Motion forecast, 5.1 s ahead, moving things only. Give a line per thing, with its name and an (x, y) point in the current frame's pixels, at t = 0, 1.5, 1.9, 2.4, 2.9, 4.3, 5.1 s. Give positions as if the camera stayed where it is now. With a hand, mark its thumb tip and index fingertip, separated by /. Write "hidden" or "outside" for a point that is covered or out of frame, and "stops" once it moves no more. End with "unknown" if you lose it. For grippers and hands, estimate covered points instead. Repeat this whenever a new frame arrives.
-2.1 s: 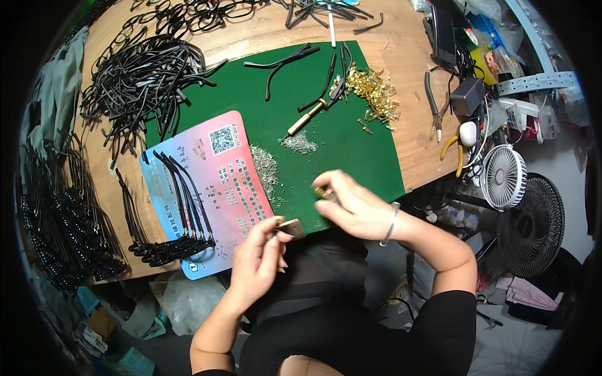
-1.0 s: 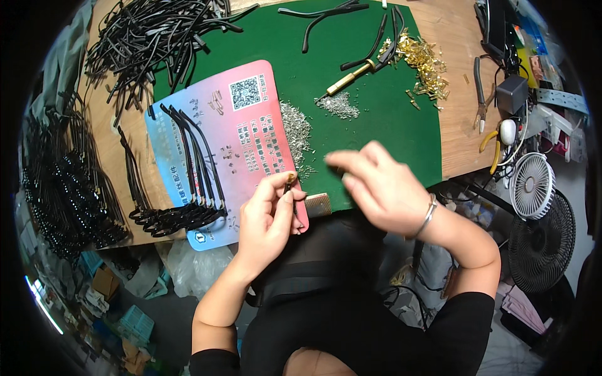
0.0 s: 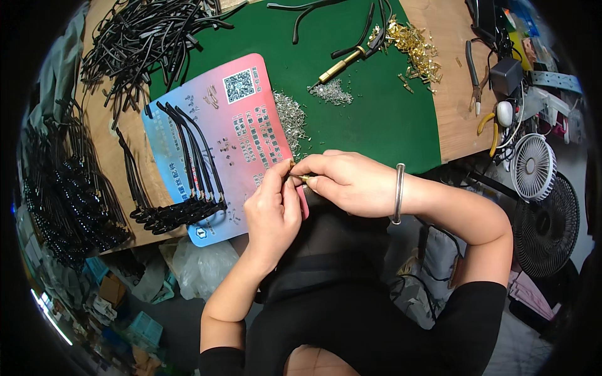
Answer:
small electric screwdriver with brass tip: (309, 179) (337, 166) (361, 170) (417, 93) (398, 145) (352, 163) (374, 134)
black eyeglass temple arm: (288, 175) (310, 191) (308, 213) (304, 243) (301, 274) hidden (270, 202)
black eyeglass temple arm: (306, 7) (306, 7) (331, 1) (289, 87) (311, 191) (313, 189) (282, 186)
left hand: (287, 178)/(288, 161) (312, 190)/(314, 189) (327, 6)/outside (285, 106)/(285, 59) (314, 197)/(320, 179) (311, 197)/(317, 173) (283, 186)/(287, 167)
right hand: (311, 179)/(296, 173) (324, 181)/(326, 173) (346, 179)/(349, 163) (398, 98)/(402, 98) (372, 148)/(372, 145) (339, 176)/(342, 149) (363, 147)/(348, 119)

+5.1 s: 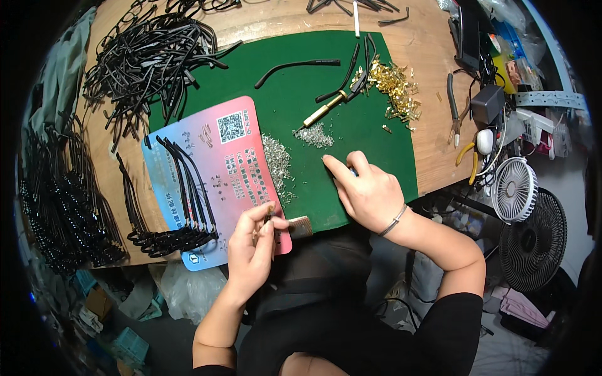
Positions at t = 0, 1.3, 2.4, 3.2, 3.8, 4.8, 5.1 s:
small electric screwdriver with brass tip: (353, 173) (307, 232) (325, 185) (285, 96) (256, 39) (309, 243) (312, 243)
black eyeglass temple arm: (257, 234) (270, 222) (239, 200) (267, 270) (273, 254) (277, 234) (282, 230)
black eyeglass temple arm: (268, 220) (272, 206) (248, 194) (272, 237) (225, 230) (209, 218) (210, 213)
black eyeglass frame front: hidden hidden hidden hidden (250, 65) (269, 59) (269, 59)
black eyeglass frame front: hidden hidden hidden hidden (248, 18) (253, 36) (253, 36)
left hand: (269, 221)/(273, 203) (270, 216)/(270, 193) (249, 205)/(262, 194) (276, 224)/(279, 219) (258, 210)/(256, 206) (252, 201)/(251, 194) (254, 199)/(254, 192)
right hand: (343, 184)/(329, 160) (288, 214)/(279, 213) (322, 194)/(317, 174) (257, 29)/(258, 29) (263, 46)/(272, 44) (302, 251)/(298, 243) (305, 252)/(301, 243)

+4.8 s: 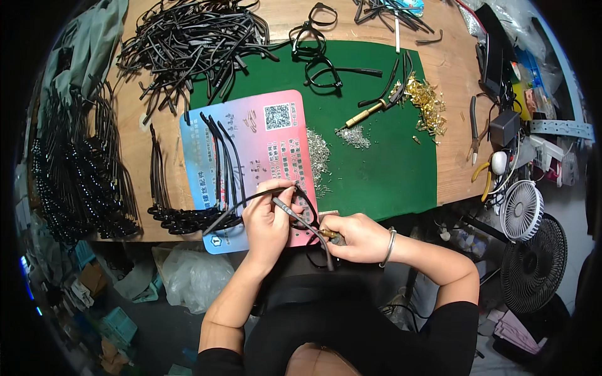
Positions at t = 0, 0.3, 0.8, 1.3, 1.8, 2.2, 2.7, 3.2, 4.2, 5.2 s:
small electric screwdriver with brass tip: (335, 238) (337, 239) (373, 212) (363, 190) (356, 196) (344, 202) (332, 207) hidden hidden (363, 188)
black eyeglass temple arm: (307, 226) (313, 222) (335, 205) (318, 229) (325, 232) (317, 233) (320, 231) (320, 229) (251, 265) (307, 285)
black eyeglass temple arm: (245, 200) (246, 196) (265, 234) (265, 229) (271, 230) (251, 200) (253, 204) (257, 196) (243, 162) (246, 160)
black eyeglass frame front: (307, 218) (311, 227) (299, 241) (295, 241) (296, 247) (290, 247) (292, 246) (296, 245) (293, 197) (290, 190)
left hand: (287, 191)/(287, 184) (289, 188)/(290, 183) (276, 207)/(291, 193) (285, 207)/(293, 194) (292, 207)/(300, 195) (286, 202)/(297, 193) (286, 204)/(298, 192) (291, 198)/(296, 191) (272, 205)/(277, 183) (310, 242)/(310, 235)
right hand: (328, 245)/(325, 237) (330, 247)/(327, 237) (368, 219)/(367, 196) (353, 204)/(342, 180) (350, 207)/(334, 186) (327, 221)/(310, 203) (326, 217)/(310, 200) (324, 211)/(311, 193) (357, 201)/(351, 179) (352, 198)/(344, 173)

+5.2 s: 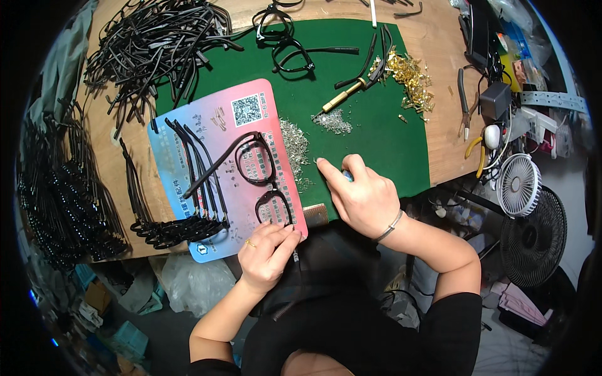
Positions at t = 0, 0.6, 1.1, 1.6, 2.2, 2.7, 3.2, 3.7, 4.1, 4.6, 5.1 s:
small electric screwdriver with brass tip: (347, 176) (335, 202) (325, 223) (311, 214) (322, 210) (333, 203) (342, 194) (357, 184) (352, 184) (369, 189) (412, 120)
black eyeglass temple arm: (299, 285) (269, 279) (265, 280) (269, 277) (190, 233) hidden hidden hidden hidden hidden hidden
black eyeglass temple arm: (219, 161) (198, 141) (191, 144) (203, 138) (190, 144) hidden hidden hidden hidden hidden hidden
black eyeglass temple arm: hidden hidden hidden hidden hidden hidden hidden hidden hidden (137, 103) (253, 231)
black eyeglass frame front: (269, 186) (266, 184) (265, 184) (267, 182) (247, 201) hidden hidden hidden hidden hidden hidden
stack of assembled black eyeglasses: (178, 221) (178, 221) (178, 221) (178, 221) (178, 221) (178, 221) (173, 248) (70, 145) hidden hidden hidden
left hand: (297, 239)/(296, 232) (292, 235)/(286, 232) (287, 232)/(283, 232) (290, 233)/(283, 232) (279, 260)/(270, 253) (204, 245)/(193, 233) (197, 266)/(192, 245) (74, 155)/(74, 136) (141, 132)/(133, 120) (125, 135)/(128, 132) (238, 226)/(238, 217)
right hand: (337, 188)/(324, 162) (331, 232)/(308, 220) (318, 239)/(301, 230) (314, 231)/(303, 221) (326, 223)/(315, 199) (333, 213)/(326, 195) (338, 200)/(333, 187) (350, 186)/(348, 178) (343, 188)/(340, 179) (354, 194)/(354, 187) (401, 122)/(409, 121)

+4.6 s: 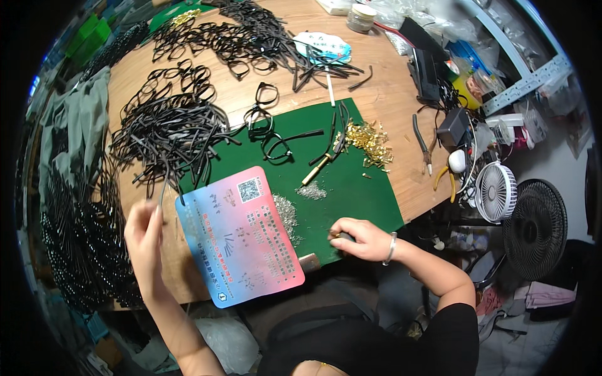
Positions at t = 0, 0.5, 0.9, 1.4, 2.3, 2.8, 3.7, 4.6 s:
small electric screwdriver with brass tip: (345, 237) (372, 174) (334, 246) (325, 244) (341, 212) (343, 216) (296, 260) (299, 257)
black eyeglass temple arm: (165, 186) (256, 274) (310, 274) (310, 268) (287, 261) (289, 262) (282, 254) (281, 254)
left hand: (158, 209)/(159, 207) (246, 271)/(245, 265) (312, 278)/(316, 267) (309, 273)/(315, 263) (287, 266)/(289, 252) (288, 267)/(289, 253) (283, 258)/(282, 248) (282, 257)/(280, 244)
right hand: (333, 242)/(334, 238) (363, 178)/(371, 175) (310, 255)/(312, 252) (305, 254)/(308, 256) (341, 226)/(335, 202) (334, 226)/(324, 209) (305, 266)/(290, 254) (294, 259)/(286, 252)

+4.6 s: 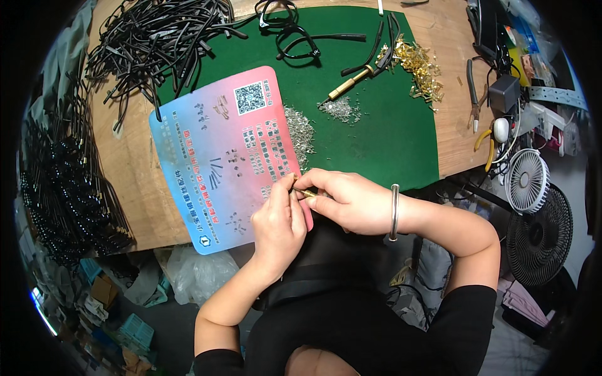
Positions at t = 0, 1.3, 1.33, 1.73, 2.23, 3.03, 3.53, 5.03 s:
small electric screwdriver with brass tip: (315, 196) (317, 200) (322, 200) (362, 169) (403, 113) (362, 184) (353, 178) (380, 148)
black eyeglass temple arm: (326, 37) (326, 37) (326, 37) (326, 37) outside (321, 216) (323, 208) (288, 191)
black eyeglass temple arm: (292, 188) (286, 185) (280, 183) hidden hidden (298, 239) (297, 228) hidden
left hand: (292, 192)/(292, 174) (287, 186)/(288, 171) (283, 185)/(283, 170) (340, 95)/(339, 87) (259, 8)/(258, 10) (321, 221)/(329, 203) (321, 214)/(331, 206) (285, 201)/(290, 180)
right hand: (309, 198)/(298, 186) (324, 213)/(312, 188) (330, 214)/(320, 188) (349, 177)/(345, 153) (391, 115)/(393, 106) (330, 198)/(342, 191) (322, 192)/(331, 198) (363, 159)/(357, 131)

